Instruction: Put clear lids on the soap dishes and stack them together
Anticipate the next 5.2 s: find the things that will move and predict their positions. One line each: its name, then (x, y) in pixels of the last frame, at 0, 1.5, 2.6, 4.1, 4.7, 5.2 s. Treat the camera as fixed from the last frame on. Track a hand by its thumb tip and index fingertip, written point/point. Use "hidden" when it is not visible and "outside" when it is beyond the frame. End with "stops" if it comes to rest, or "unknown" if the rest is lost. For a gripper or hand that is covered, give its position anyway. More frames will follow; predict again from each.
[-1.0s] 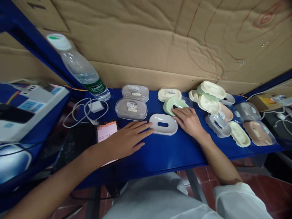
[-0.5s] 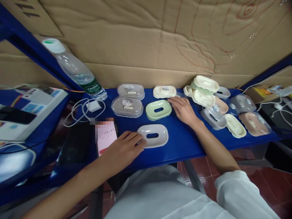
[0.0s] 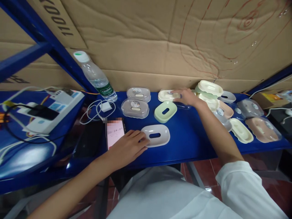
grey slotted soap tray: (155, 136) (146, 139) (153, 144) (153, 149) (152, 145) (151, 144)
cream soap dish base: (168, 96) (173, 132) (154, 144) (153, 148) (153, 144) (151, 145)
clear lid with sticker: hidden (160, 98) (160, 98) (159, 99) (151, 142) (150, 141)
left hand: (145, 146)/(148, 145) (134, 159)/(138, 153) (148, 160)/(151, 155) (147, 161)/(148, 158) (148, 154)/(142, 136) (145, 154)/(144, 139)
right hand: (173, 99)/(171, 94) (181, 145)/(175, 142) (167, 148)/(158, 137) (161, 107)/(158, 97) (161, 154)/(154, 141) (158, 153)/(149, 141)

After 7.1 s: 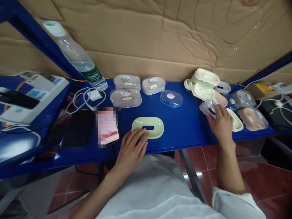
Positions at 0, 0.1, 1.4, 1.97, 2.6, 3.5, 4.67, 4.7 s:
green slotted soap tray: (148, 128) (148, 128) (152, 126) (151, 124) (146, 125) (148, 128) (164, 99) (164, 99)
clear lid with sticker: (171, 98) (171, 98) (171, 98) (171, 98) (162, 106) (145, 127) (164, 96) (164, 96)
cream soap dish base: (235, 120) (235, 120) (167, 131) (151, 125) (146, 126) (148, 129) (164, 100) (164, 100)
clear lid with sticker: (210, 107) (207, 108) (187, 96) (187, 96) (187, 96) (187, 96) (184, 112) (184, 112)
grey slotted soap tray: (208, 111) (205, 112) (201, 113) stops
left hand: (145, 142)/(150, 135) (146, 141)/(151, 135) (150, 138)/(154, 133) (149, 137)/(153, 129) (144, 135)/(141, 121) (147, 136)/(138, 119) (177, 130)/(188, 122) (178, 129)/(189, 120)
right hand: (206, 113)/(213, 103) (208, 114)/(208, 106) (172, 140)/(169, 129) (163, 134)/(158, 122) (167, 115)/(165, 104) (154, 138)/(148, 126) (202, 104)/(200, 101) (202, 104)/(200, 102)

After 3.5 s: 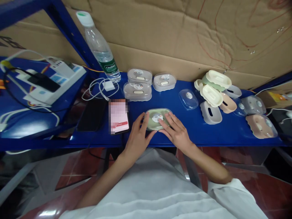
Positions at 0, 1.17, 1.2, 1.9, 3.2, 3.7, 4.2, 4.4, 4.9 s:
green slotted soap tray: (158, 120) (176, 96) stops
clear lid with sticker: (158, 118) (176, 93) stops
cream soap dish base: (158, 122) (176, 96) stops
clear lid with sticker: (188, 99) (196, 112) (196, 112) (149, 122) (157, 107) (175, 117) (174, 117) (170, 113) (174, 109)
grey slotted soap tray: (211, 113) (211, 113) (211, 113) (212, 112) (171, 118) (173, 120) (173, 119) (168, 115) (173, 111)
cream soap dish base: (212, 95) (211, 95) (211, 96) (177, 120) (171, 120) (172, 121) (173, 120) (168, 115) (172, 111)
left hand: (155, 130)/(149, 112) (183, 127)/(195, 120) (184, 126)/(196, 119) (150, 134)/(151, 122) (155, 115)/(155, 105) (168, 127)/(175, 121) (167, 126)/(173, 121) (162, 121)/(167, 115) (168, 118)/(173, 109)
right hand: (161, 132)/(157, 119) (210, 105)/(209, 102) (211, 105)/(209, 103) (199, 119)/(205, 110) (176, 132)/(175, 118) (178, 130)/(178, 116) (179, 130)/(182, 119) (183, 120)/(182, 106) (202, 99)/(198, 93)

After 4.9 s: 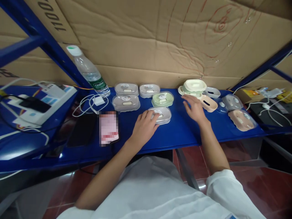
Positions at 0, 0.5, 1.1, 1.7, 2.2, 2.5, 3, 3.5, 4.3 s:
green slotted soap tray: (163, 100) (162, 101) (154, 104) stops
clear lid with sticker: (163, 98) (162, 98) (153, 101) stops
cream soap dish base: (163, 100) (161, 101) (154, 104) stops
clear lid with sticker: (160, 114) (140, 98) (124, 83) stops
grey slotted soap tray: (160, 116) (140, 102) (124, 86) stops
cream soap dish base: (160, 116) (140, 101) (125, 86) stops
cream soap dish base: (195, 85) (195, 85) (195, 85) (176, 112) (149, 126) stops
green slotted soap tray: (193, 91) (193, 91) (191, 91) (174, 119) (175, 120) (173, 121) (148, 127) stops
cream soap dish base: (191, 95) (191, 95) (191, 95) (191, 95) (191, 95) (191, 95) (191, 95) (192, 94) (181, 104)
left hand: (156, 123)/(159, 114) (139, 111)/(138, 95) (125, 88)/(119, 77) (164, 132)/(173, 121) (145, 138)/(145, 137) (142, 139)/(144, 136) (145, 139)/(145, 130) (146, 137)/(146, 130) (145, 137)/(148, 132)
right hand: (184, 102)/(180, 97) (168, 112)/(166, 102) (190, 90)/(191, 84) (171, 123)/(168, 119) (174, 132)/(171, 122) (176, 133)/(171, 124) (161, 127)/(154, 122) (199, 92)/(200, 87) (179, 99)/(181, 89)

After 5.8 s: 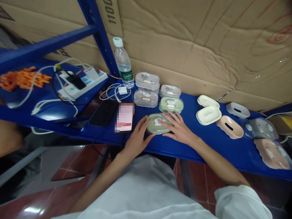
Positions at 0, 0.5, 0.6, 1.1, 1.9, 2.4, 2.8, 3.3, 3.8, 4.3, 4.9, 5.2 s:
cream soap dish base: (159, 125) (175, 91) (173, 90) stops
green slotted soap tray: (159, 124) (175, 91) (173, 89) stops
clear lid with sticker: (159, 122) (175, 88) (173, 86) stops
cream soap dish base: (209, 115) (209, 115) (209, 115) (207, 115) (187, 121) (168, 124) (166, 126) (166, 128) (164, 128) (173, 130) (168, 133) (159, 125)
clear lid with sticker: hidden hidden hidden hidden hidden (202, 110) (197, 116) (167, 125) (164, 125) (175, 125) (194, 116) (194, 116)
pink slotted soap tray: (230, 127) (230, 127) (230, 127) (230, 127) (230, 127) (230, 127) (230, 127) (230, 127) (230, 127) (230, 127) (226, 125) (212, 137)
left hand: (153, 133)/(152, 119) (153, 133)/(155, 124) (153, 134)/(156, 127) (154, 134)/(156, 130) (177, 143)/(182, 129) (160, 137)/(161, 130) (157, 135)/(158, 133) (157, 135)/(160, 121) (156, 135)/(160, 122) (157, 137)/(164, 129) (159, 141)/(163, 141) (146, 138)/(151, 136)
right hand: (163, 135)/(157, 124) (176, 99)/(177, 87) (174, 95)/(175, 83) (199, 117)/(202, 111) (205, 112)/(203, 110) (200, 113)/(205, 107) (195, 123)/(199, 113) (171, 138)/(167, 125) (170, 136)/(164, 124) (181, 132)/(176, 122) (219, 125)/(223, 118) (208, 144)/(209, 139)

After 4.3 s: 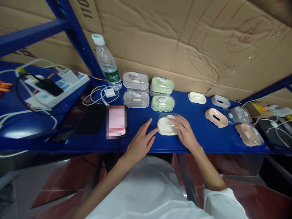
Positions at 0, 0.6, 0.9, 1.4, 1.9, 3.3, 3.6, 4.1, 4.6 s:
cream soap dish base: (168, 127) (163, 130) (154, 124) (154, 125) (154, 136) (159, 133) (158, 133) (145, 103) (137, 95)
clear lid with sticker: (169, 122) (186, 112) (186, 112) (186, 112) (186, 112) (159, 130) (158, 129) (145, 100) (137, 92)
pink slotted soap tray: (216, 118) (213, 115) (202, 128) (179, 122) (154, 130) (159, 131) (158, 131) (145, 102) (136, 95)
left hand: (153, 136)/(159, 127) (156, 140)/(159, 139) (142, 139)/(147, 136) (143, 138)/(147, 135) (145, 142)/(149, 132) (149, 140)/(149, 120) (150, 140)/(150, 122) (142, 112)/(136, 92) (133, 103)/(125, 83)
right hand: (176, 128)/(170, 119) (207, 117)/(210, 110) (200, 135)/(200, 130) (178, 131)/(177, 126) (156, 141)/(154, 133) (167, 141)/(161, 131) (164, 143)/(160, 130) (153, 113)/(148, 97) (172, 96)/(173, 83)

